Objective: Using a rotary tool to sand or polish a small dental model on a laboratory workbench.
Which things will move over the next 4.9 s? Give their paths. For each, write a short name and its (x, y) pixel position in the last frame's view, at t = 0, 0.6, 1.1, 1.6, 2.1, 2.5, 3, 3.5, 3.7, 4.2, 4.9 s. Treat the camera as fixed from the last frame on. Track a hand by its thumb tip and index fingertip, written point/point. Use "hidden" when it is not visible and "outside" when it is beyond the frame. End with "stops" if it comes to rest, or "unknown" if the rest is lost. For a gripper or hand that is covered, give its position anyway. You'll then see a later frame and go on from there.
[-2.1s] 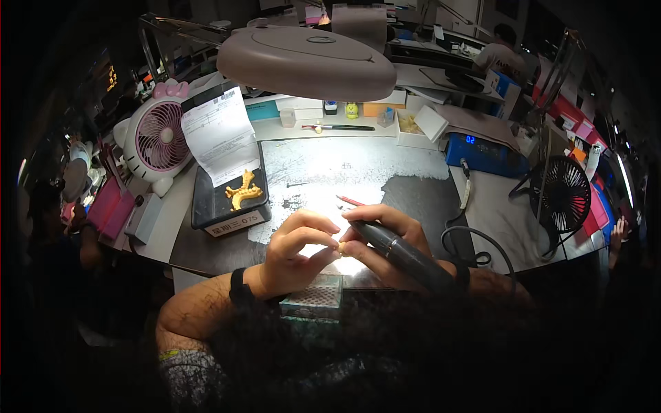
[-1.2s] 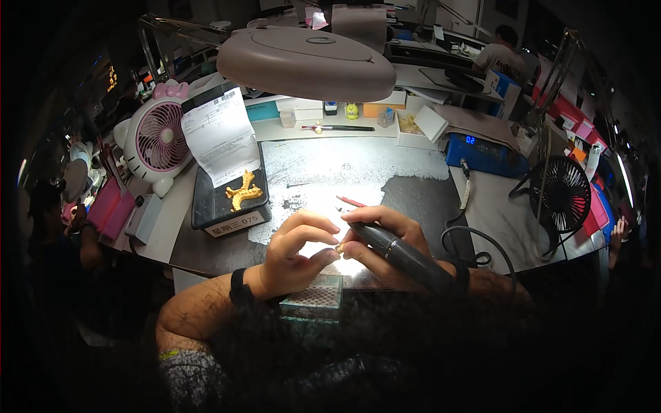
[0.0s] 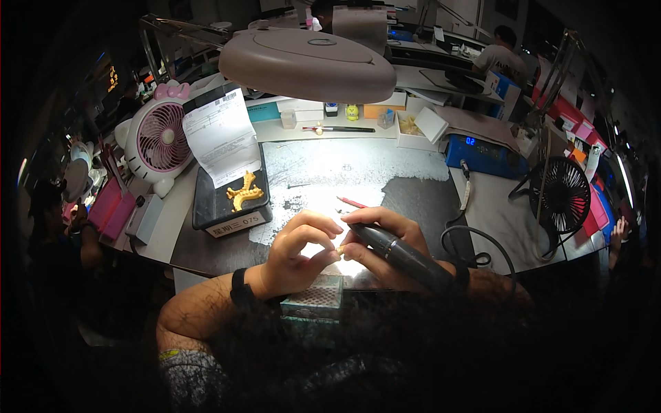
black rotary handpiece: (400, 255) (395, 257) (392, 257) (396, 256) (396, 255) (380, 258) (378, 269) (377, 267) (418, 242) (430, 217) (427, 215)
small yellowish tooth model: (340, 251) (341, 247) (342, 246) (341, 242) (339, 240) (335, 235) (337, 235) (335, 233) (337, 235) (338, 239) (336, 232)
left hand: (339, 254)/(333, 247) (335, 252)/(341, 240) (336, 255)/(342, 247) (334, 243)/(348, 244) (332, 239)/(344, 246) (326, 232)/(340, 240) (323, 228)/(338, 237) (324, 227)/(338, 237) (326, 233)/(340, 240) (330, 238)/(340, 242) (330, 230)/(342, 236)
right hand: (346, 254)/(343, 221) (344, 257)/(347, 218) (341, 262)/(342, 223) (349, 252)/(349, 215) (348, 253)/(347, 218) (352, 262)/(347, 236) (345, 277)/(342, 253) (348, 271)/(347, 244) (362, 245)/(358, 210) (371, 226)/(360, 223) (368, 225)/(362, 223)

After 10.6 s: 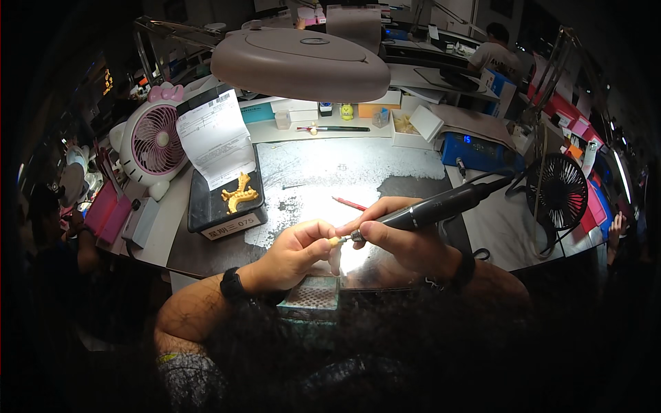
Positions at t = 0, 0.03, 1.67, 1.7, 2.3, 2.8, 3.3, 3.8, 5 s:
black rotary handpiece: (424, 213) (425, 213) (426, 212) (426, 212) (426, 212) (425, 212) (424, 210) (424, 210) (415, 223)
right hand: (362, 231)/(354, 232) (362, 230)/(354, 232) (365, 223)/(359, 229) (364, 223)/(359, 229) (362, 227)/(357, 231) (363, 226)/(357, 230) (364, 227)/(359, 228) (361, 230)/(355, 231) (358, 214)/(352, 196)

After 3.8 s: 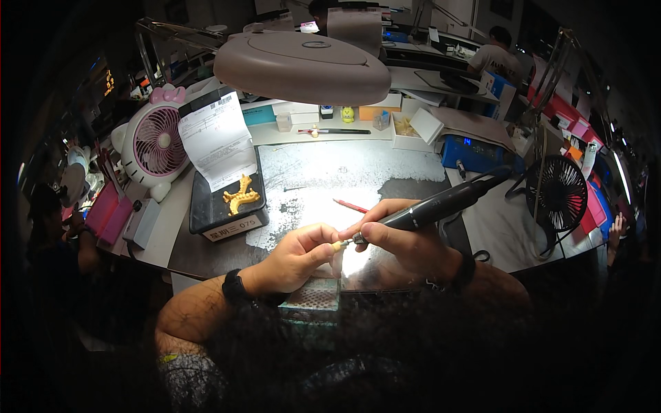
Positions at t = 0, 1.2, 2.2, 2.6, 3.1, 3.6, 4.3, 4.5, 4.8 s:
black rotary handpiece: (424, 212) (415, 225) (403, 242) (403, 242) (403, 243) (404, 242) (400, 247) stops
right hand: (363, 232)/(356, 233) (359, 216)/(354, 199) (348, 245)/(342, 211) (348, 244)/(343, 211) (348, 246)/(341, 213) (347, 247)/(343, 213) stops

